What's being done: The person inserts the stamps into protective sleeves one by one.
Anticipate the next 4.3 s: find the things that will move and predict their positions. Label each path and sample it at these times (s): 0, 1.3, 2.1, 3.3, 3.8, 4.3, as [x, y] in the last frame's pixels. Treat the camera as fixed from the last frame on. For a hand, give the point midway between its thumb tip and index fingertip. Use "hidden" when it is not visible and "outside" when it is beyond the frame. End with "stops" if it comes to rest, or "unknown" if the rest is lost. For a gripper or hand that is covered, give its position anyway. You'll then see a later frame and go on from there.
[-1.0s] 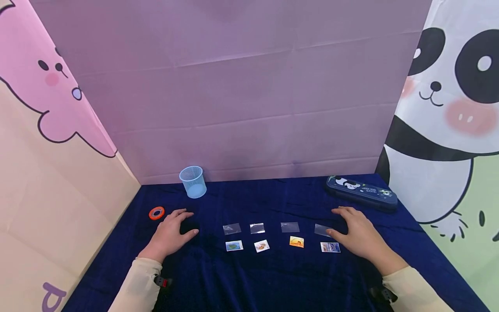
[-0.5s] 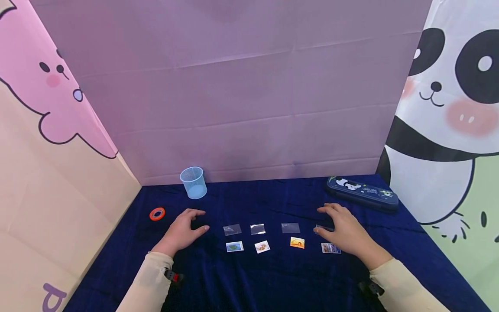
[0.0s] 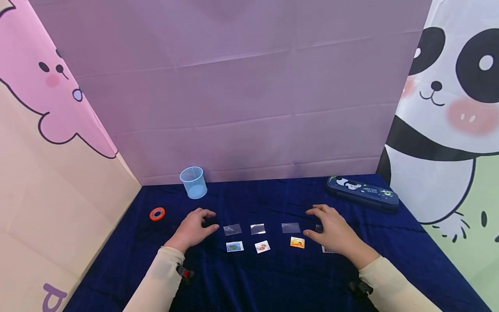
clear plastic sleeve: [232, 230] [233, 227] [228, 229] [209, 240] [203, 240] [201, 237]
left hand: [228, 218] [238, 226] [231, 227] [214, 235] [210, 237] [210, 235]
right hand: [313, 219] [287, 226] [283, 224] [256, 228] [248, 236] [249, 242]

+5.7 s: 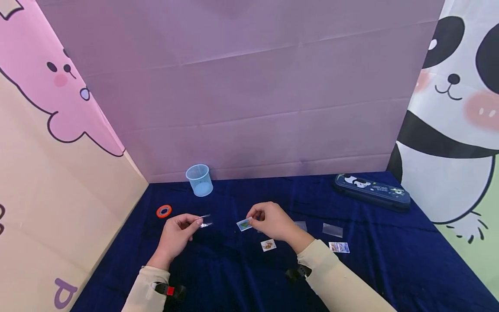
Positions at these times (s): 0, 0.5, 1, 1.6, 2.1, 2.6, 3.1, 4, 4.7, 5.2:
blue-green stamp: [245, 224] [246, 211] [249, 198] [251, 192] [251, 194] [249, 197] [248, 199] [247, 199] [245, 196] [243, 197]
clear plastic sleeve: [205, 221] [212, 204] [219, 196] [228, 196] [231, 197] [233, 198] [235, 199] [238, 198] stops
left hand: [213, 219] [219, 202] [225, 193] [233, 192] [236, 193] [237, 194] [240, 196] [242, 196] [239, 193] [241, 192]
right hand: [257, 219] [259, 206] [264, 197] [266, 191] [265, 192] stops

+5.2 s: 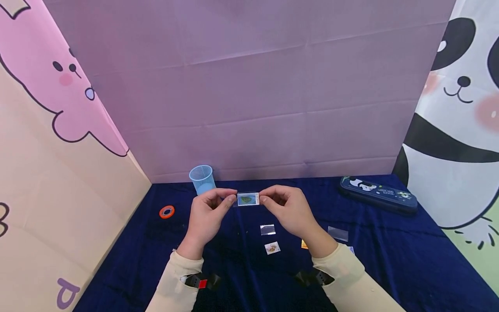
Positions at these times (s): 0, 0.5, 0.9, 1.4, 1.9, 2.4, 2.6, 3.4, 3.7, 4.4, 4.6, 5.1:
blue-green stamp: [248, 199] [248, 200] [249, 201] [248, 200] [248, 201] [244, 198] [239, 196] [232, 196] [231, 200] [231, 213] [234, 217] [237, 223]
clear plastic sleeve: [244, 199] [247, 200] [248, 201] [248, 200] [248, 201] [245, 198] [240, 196] [233, 196] [232, 200] [232, 213] [234, 217] [238, 223]
left hand: [246, 194] [247, 195] [249, 195] [249, 195] [249, 195] [246, 194] [241, 193] [235, 194] [235, 197] [236, 206] [239, 210] [242, 215]
right hand: [269, 196] [268, 196] [268, 197] [268, 196] [268, 198] [268, 196] [268, 199] [281, 216] [283, 220] [282, 235] [283, 238] [283, 241]

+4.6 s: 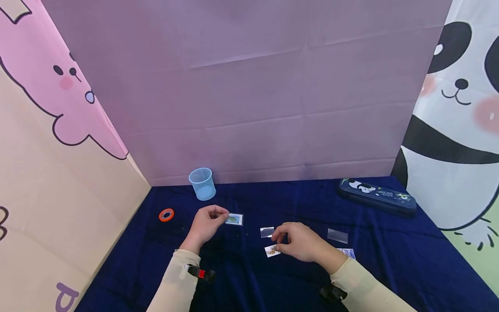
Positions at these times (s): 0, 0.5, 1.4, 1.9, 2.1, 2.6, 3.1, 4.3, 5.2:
blue-green stamp: [233, 219] [236, 226] stops
clear plastic sleeve: [234, 219] [237, 226] stops
white stamp with orange figure: [272, 250] [272, 251] [272, 253] [275, 254] [275, 249] [283, 236] [290, 221] [306, 207] [302, 205]
clear plastic sleeve: [267, 232] [267, 232] [267, 232] [267, 232] [267, 232] [267, 232] [267, 232] [268, 232] [259, 209]
left hand: [238, 212] [241, 218] [240, 221] [238, 222] [237, 223] [245, 218] [259, 216] [276, 230] [266, 208]
right hand: [282, 240] [283, 244] [285, 250] [287, 247] [288, 243] [293, 228] [301, 216] [317, 201] [313, 199]

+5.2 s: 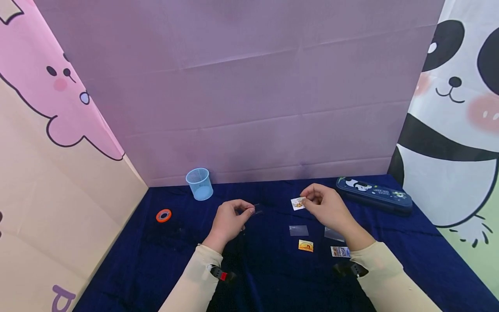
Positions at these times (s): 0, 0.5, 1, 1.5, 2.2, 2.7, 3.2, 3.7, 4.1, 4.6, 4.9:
white stamp with orange figure: [299, 204] [287, 199] [272, 197] [269, 199] [270, 198] [268, 199] [266, 201] stops
clear plastic sleeve: [256, 209] [248, 199] [248, 200] [250, 202] [251, 199] [252, 199] [254, 200] [255, 200] [255, 201] stops
left hand: [263, 208] [256, 198] [254, 199] [256, 199] [257, 198] [258, 198] stops
right hand: [309, 198] [297, 193] [284, 192] [282, 195] [283, 195] [282, 196] [280, 199] stops

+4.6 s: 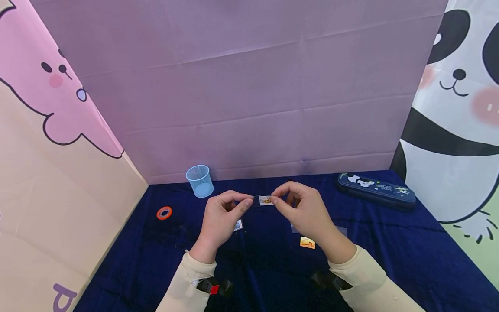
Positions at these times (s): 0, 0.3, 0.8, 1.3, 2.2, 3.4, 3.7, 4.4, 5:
right hand: [281, 197] [280, 197] [279, 197] [279, 198] [279, 198] [277, 205] [278, 206] [279, 204] [297, 213]

